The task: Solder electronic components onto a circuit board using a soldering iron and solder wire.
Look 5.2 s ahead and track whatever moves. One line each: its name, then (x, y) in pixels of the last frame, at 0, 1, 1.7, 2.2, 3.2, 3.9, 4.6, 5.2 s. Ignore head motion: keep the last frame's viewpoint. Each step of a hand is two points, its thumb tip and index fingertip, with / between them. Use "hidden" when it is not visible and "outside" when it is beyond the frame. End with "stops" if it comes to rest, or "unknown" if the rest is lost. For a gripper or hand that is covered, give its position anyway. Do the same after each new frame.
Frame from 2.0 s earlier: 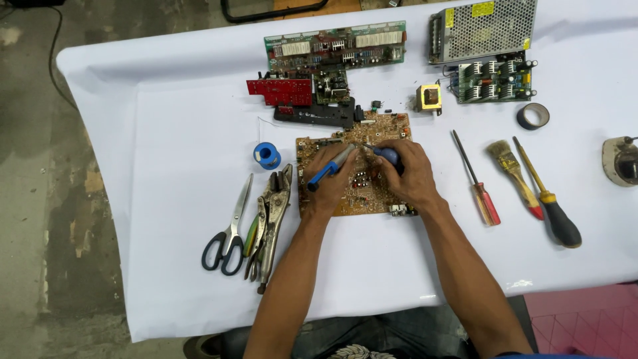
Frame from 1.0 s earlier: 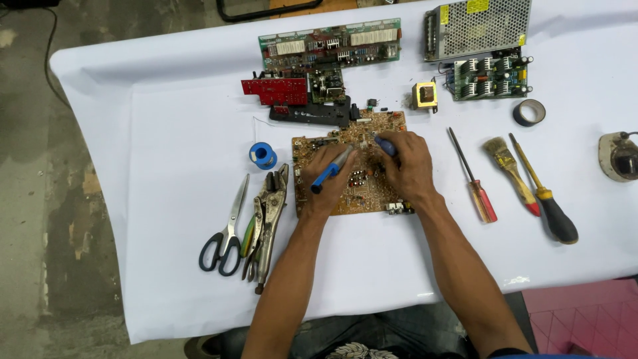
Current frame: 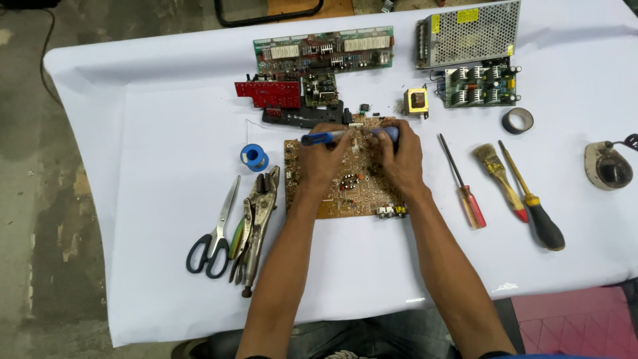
blue and silver desoldering pump: (323, 138) (323, 142) (327, 147) (331, 146) (331, 146) (330, 144) (325, 151) (328, 151)
blue-handled soldering iron: (385, 133) (382, 135) (380, 134) (379, 137) (381, 137) (379, 140) (385, 145) (385, 149)
right hand: (379, 134)/(382, 127) (374, 136)/(378, 128) (372, 140)/(380, 127) (369, 144)/(377, 131) (374, 143)/(381, 131) (372, 146)/(380, 134) (380, 148)/(383, 142) (380, 148)/(384, 147)

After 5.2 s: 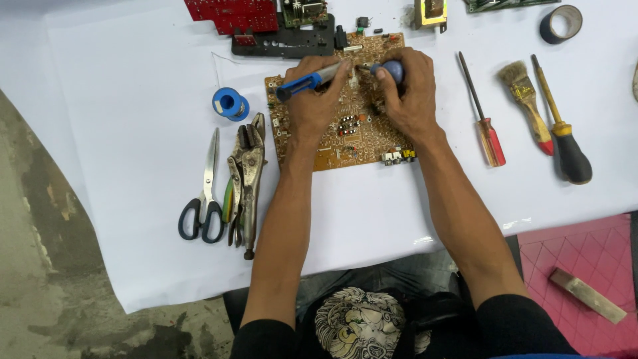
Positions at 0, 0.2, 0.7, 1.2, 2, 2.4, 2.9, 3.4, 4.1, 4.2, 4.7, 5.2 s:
blue and silver desoldering pump: (311, 81) (313, 81) (321, 84) (324, 84) (325, 84) (324, 83) (342, 85) (336, 87) (344, 87) (344, 87) (345, 90) (344, 92)
blue-handled soldering iron: (386, 71) (396, 66) (408, 62) (405, 61) (396, 62) (414, 61) (406, 61) (404, 56) (399, 51) (397, 51) stops
left hand: (349, 65)/(342, 64) (349, 66)/(343, 65) (357, 71)/(349, 64) (358, 71)/(349, 64) (357, 72)/(349, 65) (356, 72)/(349, 66) (372, 71)/(363, 66) (369, 64)/(360, 56) (372, 64)/(363, 59) (371, 62)/(361, 57) (368, 65)/(359, 59) (369, 69)/(359, 64)
right hand: (379, 70)/(384, 68) (390, 64)/(393, 57) (402, 56)/(407, 55) (399, 59)/(404, 53) (389, 59)/(396, 50) (410, 54)/(414, 53) (401, 56)/(405, 53) (402, 51)/(404, 48) (391, 51)/(402, 41) (388, 52)/(400, 39) (382, 54)/(393, 40) (383, 53)/(391, 43)

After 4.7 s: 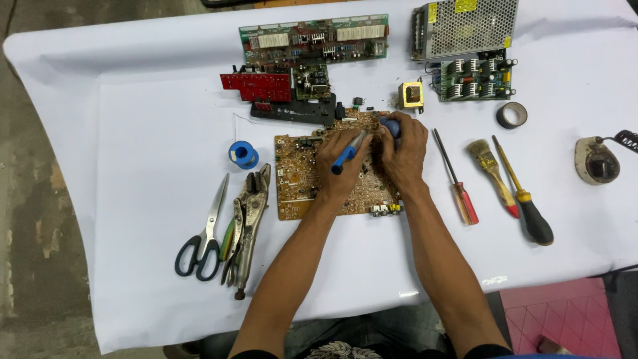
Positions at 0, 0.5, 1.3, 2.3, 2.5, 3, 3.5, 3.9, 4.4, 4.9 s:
blue-handled soldering iron: (389, 126) (388, 127) (386, 130) (400, 130) (410, 132) (409, 128) (408, 127) (402, 129) stops
right hand: (380, 127)/(388, 118) (381, 126)/(387, 120) (378, 130)/(385, 122) (396, 127)/(398, 124) (409, 127)/(409, 126) (405, 124)/(409, 119) (402, 125)/(408, 120) (392, 129)/(402, 121) (401, 126)/(405, 121) (396, 128)/(401, 123)

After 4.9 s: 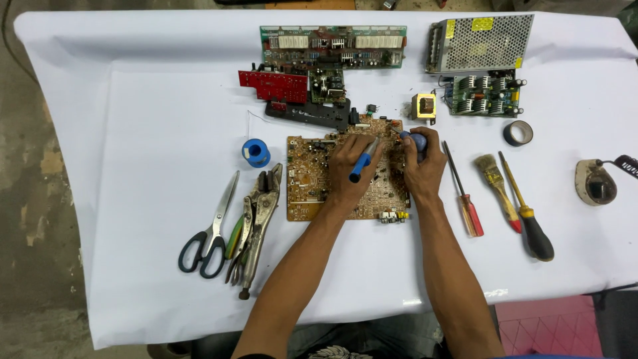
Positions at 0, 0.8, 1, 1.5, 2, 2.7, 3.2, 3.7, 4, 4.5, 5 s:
blue and silver desoldering pump: (364, 160) (366, 160) (364, 160) (342, 148) (325, 158) (331, 164) (325, 171) (326, 171) (327, 170) (330, 171) (334, 169)
blue-handled soldering iron: (413, 140) (412, 137) (417, 137) (415, 139) (402, 144) (406, 147) (425, 149) (426, 149) (425, 150) (417, 156) (403, 161)
left hand: (383, 142)/(376, 140) (385, 142)/(376, 139) (385, 143)/(375, 140) (361, 141)/(352, 136) (347, 144)/(343, 142) (357, 150)/(347, 153) (352, 150)/(345, 165) (356, 150)/(347, 164) (356, 149)/(348, 164) (358, 150)/(347, 165) (360, 154)/(348, 168)
right hand: (406, 136)/(412, 132) (403, 135)/(409, 129) (411, 135)/(417, 128) (408, 134)/(412, 130) (394, 141)/(396, 135) (395, 144)/(401, 138) (420, 139)/(416, 141) (417, 139)/(415, 143) (418, 141)/(415, 145) (409, 147)/(408, 147) (394, 154)/(395, 154)

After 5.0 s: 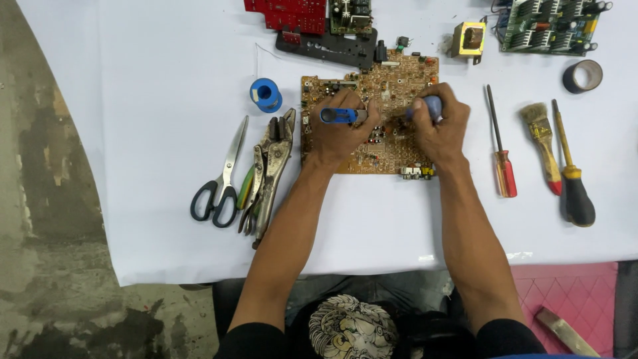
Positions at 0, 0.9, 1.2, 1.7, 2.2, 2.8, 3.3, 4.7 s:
blue and silver desoldering pump: (344, 117) (346, 119) (345, 123) (347, 124) (341, 119) (344, 107) (346, 92) (348, 106)
blue-handled soldering iron: (426, 108) (420, 102) (438, 97) (437, 95) (433, 95) (428, 90) (427, 89) (428, 95)
left hand: (375, 99)/(360, 116) (381, 102)/(361, 115) (381, 101)/(361, 113) (379, 98)/(362, 107) (381, 97)/(364, 99) (384, 105)/(369, 91) (382, 100)/(364, 86) (383, 97)/(377, 83)
right hand: (416, 99)/(417, 99) (411, 94)/(414, 91) (429, 87)/(431, 87) (431, 86)/(435, 84) (426, 86)/(430, 84) (418, 87)/(429, 77) (422, 89)/(428, 80) (416, 96)/(426, 84)

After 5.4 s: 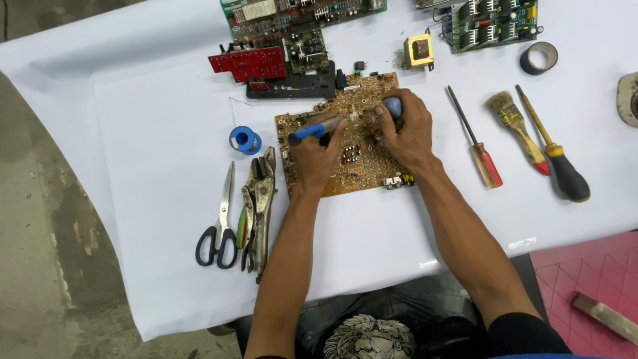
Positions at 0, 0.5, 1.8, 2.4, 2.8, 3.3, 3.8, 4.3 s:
blue-handled soldering iron: (389, 108) (374, 116) (397, 104) (388, 112) (386, 110) (388, 115) (391, 119) (388, 123)
right hand: (380, 107)/(385, 98) (362, 118)/(368, 106) (386, 99)/(394, 95) (377, 109)/(382, 107) (380, 110)/(381, 103) (382, 123)/(378, 107) (382, 128)/(378, 111) (379, 131)/(374, 113)

